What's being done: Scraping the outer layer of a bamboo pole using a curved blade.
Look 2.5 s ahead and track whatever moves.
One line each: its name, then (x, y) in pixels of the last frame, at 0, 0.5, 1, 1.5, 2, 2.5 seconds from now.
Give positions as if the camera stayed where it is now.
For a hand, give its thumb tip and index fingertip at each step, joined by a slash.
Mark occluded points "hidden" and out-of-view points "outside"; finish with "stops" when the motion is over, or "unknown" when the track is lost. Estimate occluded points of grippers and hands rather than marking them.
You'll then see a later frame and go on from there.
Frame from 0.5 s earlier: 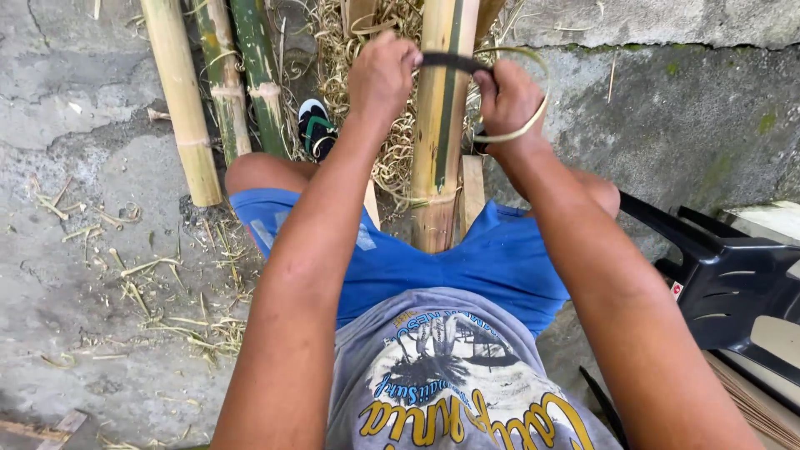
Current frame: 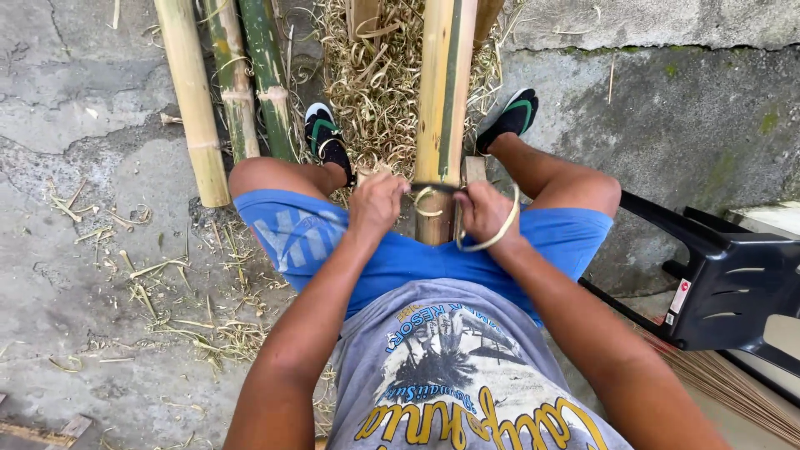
curved dark metal blade: (434, 188) (449, 163) outside outside (462, 83) (443, 187)
left hand: (402, 182)/(404, 185) (420, 163)/(417, 166) outside outside (427, 72)/(423, 79) (407, 188)/(412, 183)
right hand: (457, 193)/(471, 197) (472, 170)/(482, 175) outside outside (486, 92)/(499, 104) (462, 194)/(474, 199)

